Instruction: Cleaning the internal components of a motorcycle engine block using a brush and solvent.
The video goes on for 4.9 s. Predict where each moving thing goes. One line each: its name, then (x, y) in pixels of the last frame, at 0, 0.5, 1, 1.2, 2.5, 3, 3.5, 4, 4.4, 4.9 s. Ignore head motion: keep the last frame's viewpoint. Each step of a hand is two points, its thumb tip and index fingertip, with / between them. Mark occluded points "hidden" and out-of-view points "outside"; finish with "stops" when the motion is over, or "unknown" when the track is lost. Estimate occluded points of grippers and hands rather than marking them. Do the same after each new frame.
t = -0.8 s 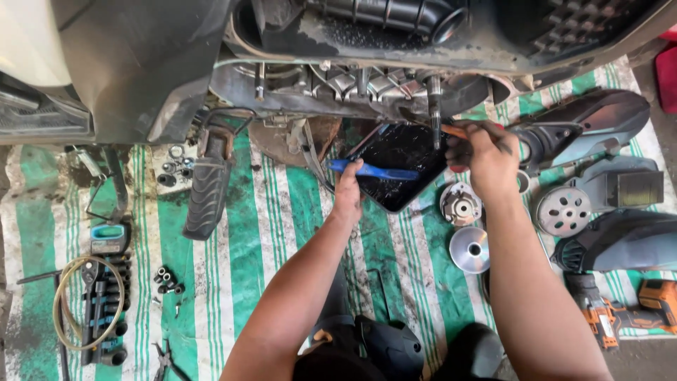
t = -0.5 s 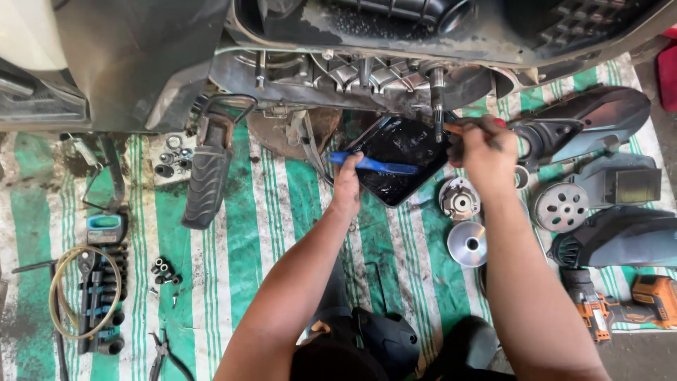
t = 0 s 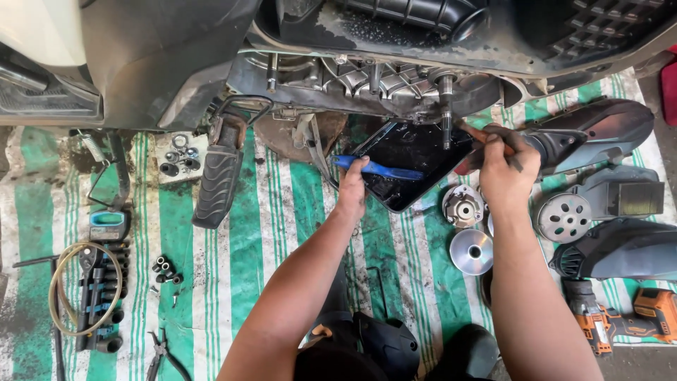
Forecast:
orange-handled paintbrush: (484, 139) (455, 170) (497, 108) (501, 133) (492, 125) (496, 151) (482, 139) (470, 160) (471, 194) (467, 104)
right hand: (487, 137)/(471, 135) (452, 169)/(448, 164) (512, 118)/(501, 117) (511, 131)/(493, 123) (506, 136)/(500, 128) (509, 157)/(503, 150) (495, 154)/(495, 138) (462, 170)/(455, 158) (477, 207)/(466, 196) (470, 115)/(470, 111)

